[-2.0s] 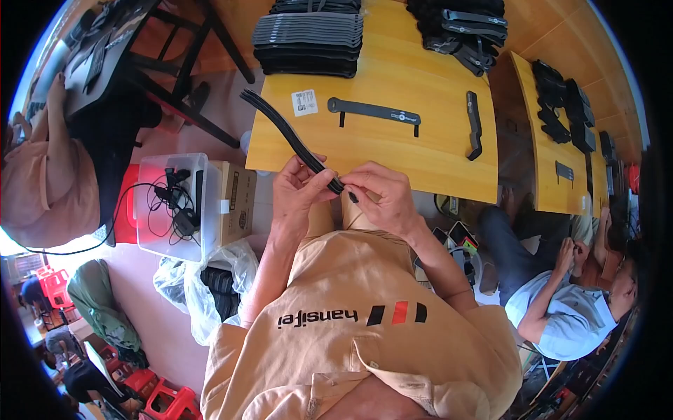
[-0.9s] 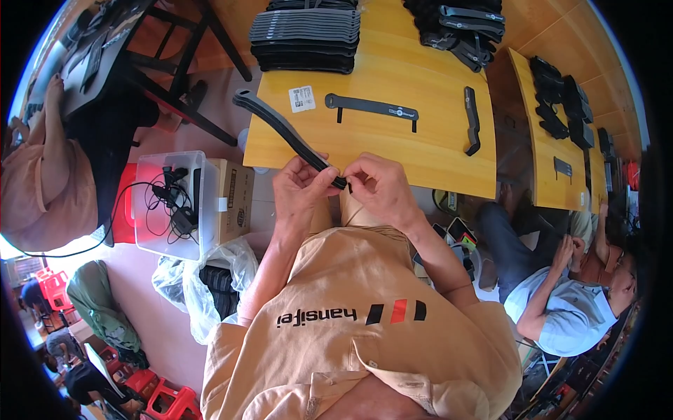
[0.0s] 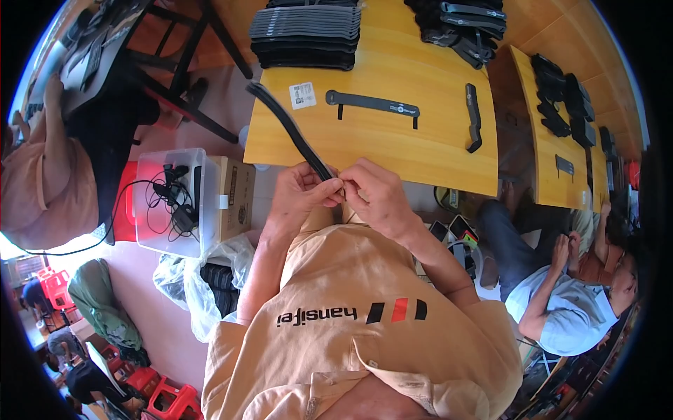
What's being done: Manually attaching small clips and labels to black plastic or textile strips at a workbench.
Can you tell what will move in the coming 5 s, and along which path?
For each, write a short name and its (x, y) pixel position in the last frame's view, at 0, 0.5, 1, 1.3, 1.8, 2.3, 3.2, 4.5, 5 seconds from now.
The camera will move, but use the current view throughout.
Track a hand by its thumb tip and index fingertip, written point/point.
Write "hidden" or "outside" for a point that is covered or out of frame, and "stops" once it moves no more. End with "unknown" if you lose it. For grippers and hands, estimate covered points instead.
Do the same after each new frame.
bundle of dark gray straps: (294, 133) (291, 135) (296, 137) (290, 135) (302, 140) (328, 150) (356, 179) (310, 226) (252, 154)
gray strap with white logo: hidden hidden hidden hidden hidden hidden (365, 197) (419, 171) (508, 157)
left hand: (337, 178)/(336, 174) (338, 187)/(339, 175) (337, 184)/(339, 179) (336, 187)/(340, 180) (335, 188)/(338, 194) (342, 202)/(348, 216) (327, 228)/(338, 238) (298, 239)/(300, 251) (253, 162)/(265, 162)
right hand: (348, 183)/(349, 179) (345, 184)/(347, 179) (348, 188)/(348, 183) (348, 182)/(344, 176) (346, 190)/(346, 184) (349, 202)/(348, 195) (377, 182)/(384, 196) (474, 130)/(474, 147) (545, 148)/(544, 172)

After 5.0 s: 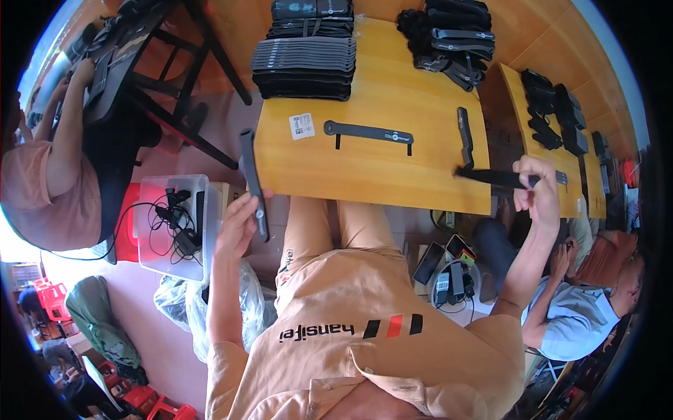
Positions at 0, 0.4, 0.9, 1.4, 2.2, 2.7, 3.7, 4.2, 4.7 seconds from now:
bundle of dark gray straps: (253, 186) (283, 159) stops
gray strap with white logo: (494, 177) (471, 174) (387, 189) (409, 210) (364, 229) (367, 229) (356, 208) (367, 175) (367, 145)
left hand: (255, 193)/(265, 193) (294, 170)/(288, 164) (323, 164)/(330, 166) (365, 227)/(372, 228) (386, 211)/(385, 192) (378, 205)/(388, 187) (371, 218)/(371, 217) (326, 171)/(327, 175) (322, 139)/(322, 140)
right hand: (528, 165)/(529, 187) (491, 177)/(494, 180) (464, 168)/(458, 172) (430, 162)/(425, 166) (374, 195)/(369, 204) (378, 189)/(373, 200) (401, 205)/(394, 200) (417, 178)/(415, 175) (414, 152)/(411, 147)

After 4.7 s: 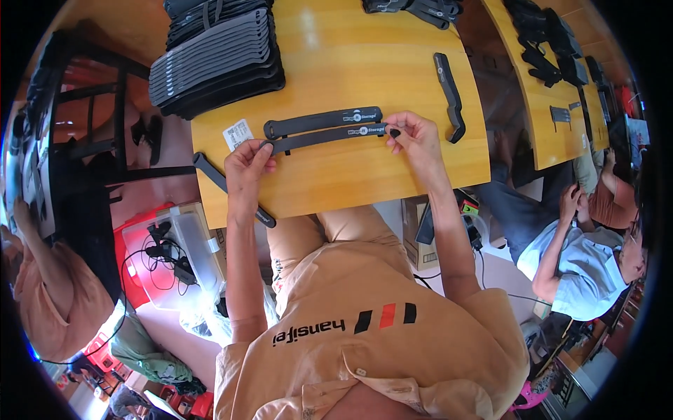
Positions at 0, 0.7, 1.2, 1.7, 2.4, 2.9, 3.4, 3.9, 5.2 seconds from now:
left hand: (270, 145)/(270, 144) (272, 140)/(269, 139) (271, 138)/(269, 137) (272, 139)/(268, 138) (271, 139)/(269, 138) (271, 137)/(268, 138) (270, 137)/(269, 138) (268, 136)/(268, 137) (269, 132)/(263, 131)

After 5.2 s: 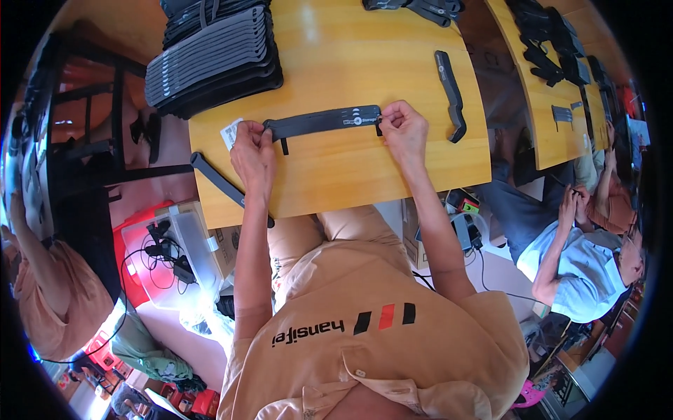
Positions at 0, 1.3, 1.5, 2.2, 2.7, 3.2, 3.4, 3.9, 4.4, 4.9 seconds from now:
bundle of dark gray straps: (229, 189) (229, 189) (229, 189) (229, 189) (234, 189) (238, 206) (239, 211) (236, 200) (234, 200) (230, 203)
left hand: (267, 131)/(261, 131) (318, 155)/(292, 118) (311, 154)/(279, 120) (263, 150)/(235, 125) (237, 230)/(247, 223) (270, 224)/(281, 217) (280, 227)/(285, 219) (293, 230)/(290, 220) stops
right hand: (383, 119)/(384, 117) (368, 139)/(368, 111) (343, 153)/(343, 117) (369, 147)/(377, 117) (273, 215)/(268, 193) (310, 229)/(301, 224) (315, 236)/(305, 234) (320, 236)/(312, 235) stops

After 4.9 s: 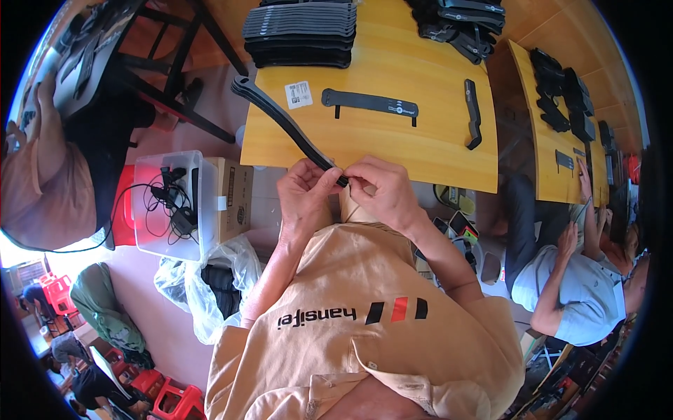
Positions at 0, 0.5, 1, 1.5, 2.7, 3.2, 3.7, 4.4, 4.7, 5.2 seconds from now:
bundle of dark gray straps: (288, 125) (301, 126) (304, 126) (320, 134) (315, 189) (259, 135) (279, 124) stops
gray strap with white logo: hidden hidden hidden hidden (427, 148) (489, 162) (458, 144) (371, 165) (363, 135) (367, 116)
left hand: (336, 169)/(333, 163) (339, 172)/(338, 165) (339, 173)/(337, 161) (344, 183)/(340, 190) (247, 213)/(242, 234) (246, 175)/(257, 191) (270, 171)/(284, 180) (344, 175)/(340, 179) (328, 131)/(326, 132) (327, 111)/(328, 109)
right hand: (355, 179)/(350, 173) (357, 180)/(353, 177) (355, 180)/(353, 176) (353, 180)/(351, 177) (481, 128)/(474, 135) (527, 144)/(530, 167) (491, 159)/(488, 150) (420, 157)/(415, 146) (415, 142)/(412, 139) (415, 125)/(414, 121)

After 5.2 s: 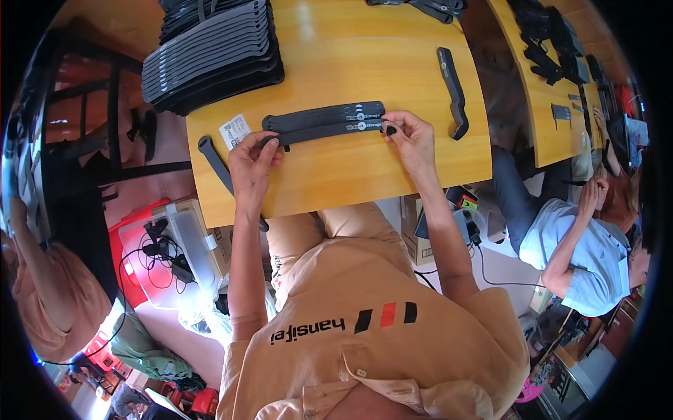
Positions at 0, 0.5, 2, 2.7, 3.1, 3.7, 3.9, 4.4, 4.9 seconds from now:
gray strap with white logo: (324, 130) (325, 127) (326, 127) (324, 126) (320, 127) (317, 126) (319, 125) (307, 125) (324, 116)
left hand: (276, 140)/(276, 135) (273, 137)/(270, 134) (273, 135)/(269, 135) (277, 137)/(270, 135) (277, 136)/(269, 134) (278, 132)/(269, 132) (274, 131)/(270, 133) (364, 132)/(337, 139) (301, 116)/(304, 133)
right hand: (385, 123)/(382, 118) (387, 124)/(385, 113) (388, 121)/(392, 113) (374, 125)/(379, 120) (350, 132)/(356, 128) (343, 123)/(349, 118) (366, 116)/(357, 114) (363, 128)/(355, 111) (352, 115)/(348, 109)

